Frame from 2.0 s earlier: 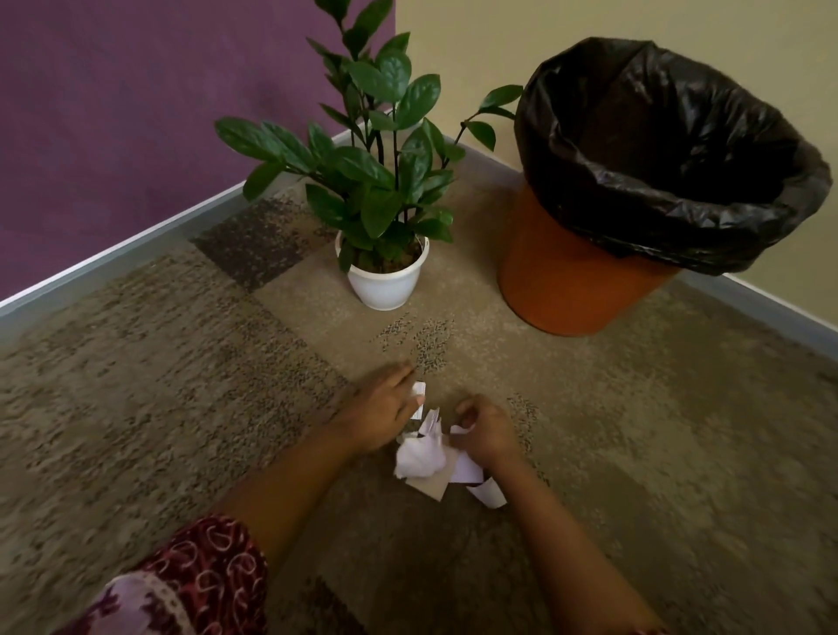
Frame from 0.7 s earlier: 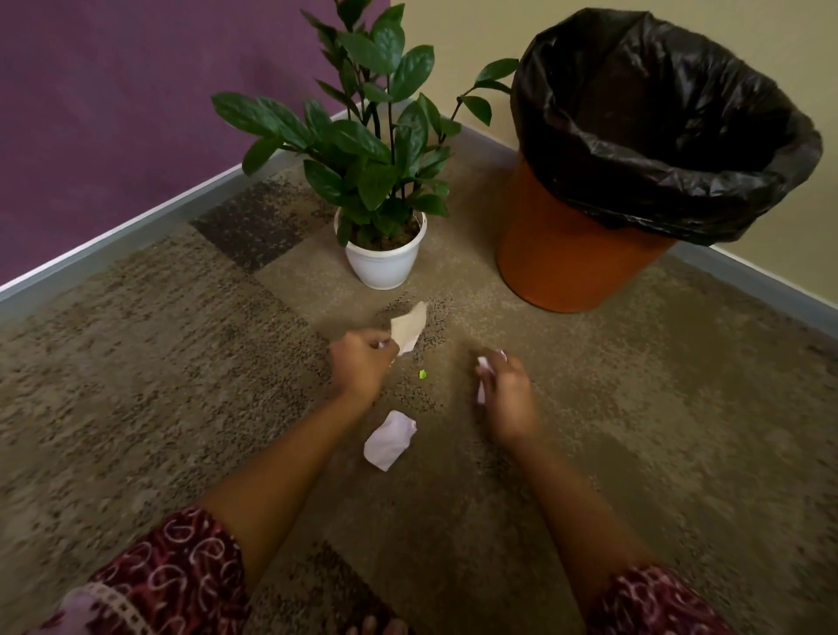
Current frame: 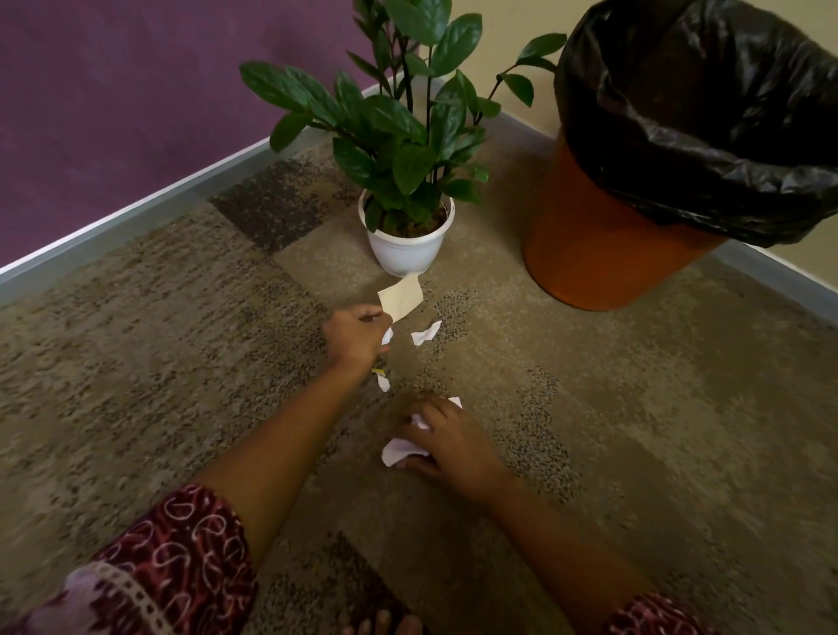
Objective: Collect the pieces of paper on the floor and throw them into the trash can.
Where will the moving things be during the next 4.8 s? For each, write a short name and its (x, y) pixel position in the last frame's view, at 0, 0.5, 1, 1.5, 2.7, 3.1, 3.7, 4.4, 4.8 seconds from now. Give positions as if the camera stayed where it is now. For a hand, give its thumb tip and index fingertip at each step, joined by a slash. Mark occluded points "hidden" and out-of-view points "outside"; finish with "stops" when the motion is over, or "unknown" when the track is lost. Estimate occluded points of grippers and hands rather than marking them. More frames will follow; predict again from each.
beige paper piece: (401, 297) (403, 296) (390, 287) (393, 292) (442, 296) (534, 182) outside hidden hidden
bunch of white paper scraps: (416, 439) (446, 317) (406, 383) (418, 386) (496, 361) (594, 178) (720, 117) hidden hidden
left hand: (381, 319)/(382, 311) (381, 317)/(386, 310) (370, 313)/(378, 312) (372, 316)/(378, 311) (418, 313)/(420, 304) (496, 208)/(503, 202) (711, 33)/(726, 26) (523, 229)/(525, 221) (393, 374)/(388, 359)
right hand: (407, 454)/(402, 431) (474, 331)/(459, 302) (372, 402)/(371, 385) (438, 379)/(410, 369) (482, 341)/(488, 331) (578, 146)/(583, 138) (754, 63)/(740, 80) (606, 166)/(595, 136) (441, 399)/(445, 382)

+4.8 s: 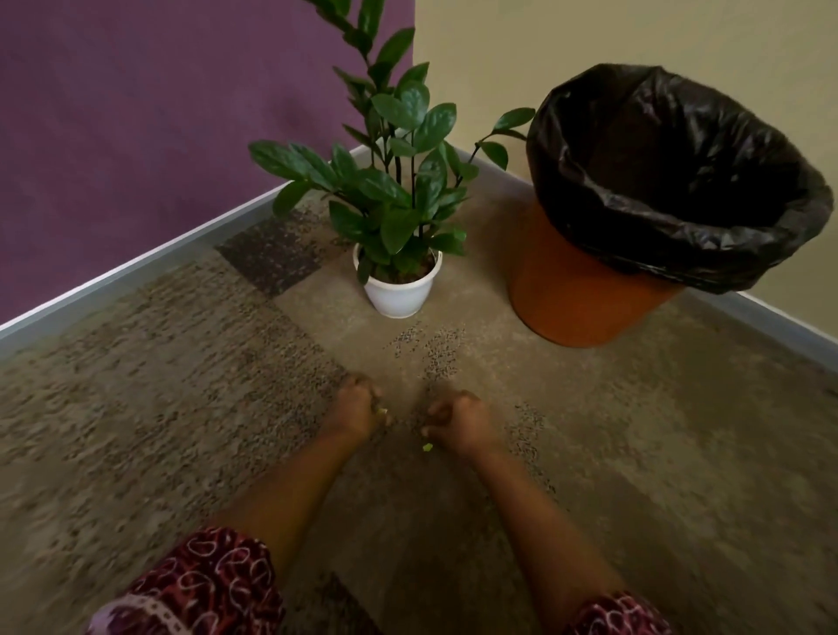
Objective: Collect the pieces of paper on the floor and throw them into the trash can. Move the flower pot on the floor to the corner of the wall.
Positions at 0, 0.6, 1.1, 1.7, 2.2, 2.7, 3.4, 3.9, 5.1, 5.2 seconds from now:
tiny yellowish scrap: (384, 412) (469, 302) (585, 153) hidden hidden hidden hidden hidden hidden hidden
green plant in white pot: (398, 276) (398, 276) (398, 276) (398, 276) (398, 276) (392, 247) (402, 223) outside hidden hidden
left hand: (382, 412)/(377, 397) (407, 366)/(409, 365) (564, 161)/(568, 158) (526, 182)/(529, 163) (393, 287)/(398, 277) (388, 283)/(385, 284) (385, 255)/(390, 249) outside unknown
right hand: (427, 435)/(431, 419) (470, 369)/(459, 367) (611, 143)/(605, 145) (568, 169)/(557, 140) (420, 292)/(407, 278) (415, 291)/(408, 285) (410, 256)/(401, 249) outside unknown

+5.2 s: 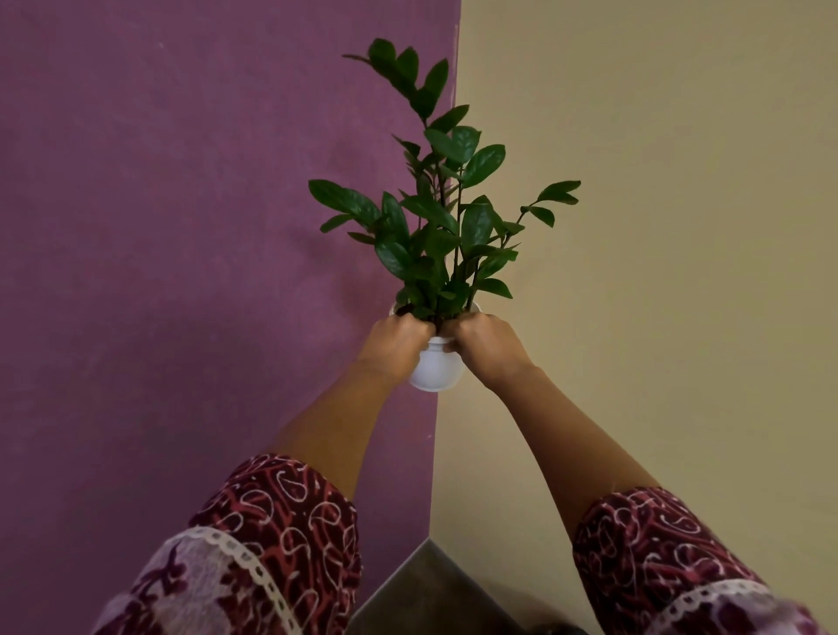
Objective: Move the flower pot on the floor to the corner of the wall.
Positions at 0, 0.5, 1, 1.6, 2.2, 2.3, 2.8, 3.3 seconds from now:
green plant in white pot: (435, 344) (438, 309) (429, 370) (429, 523) (429, 577) stops
left hand: (412, 333)/(420, 328) (419, 308)/(424, 307) (417, 370)/(421, 368) (420, 519)/(425, 516) (421, 570)/(425, 566) (422, 570)/(426, 565) (414, 585)/(419, 578) (423, 567)/(424, 561)
right hand: (460, 336)/(443, 334) (452, 307)/(440, 307) (445, 370)/(437, 369) (440, 521)/(435, 516) (434, 573)/(433, 572) stops

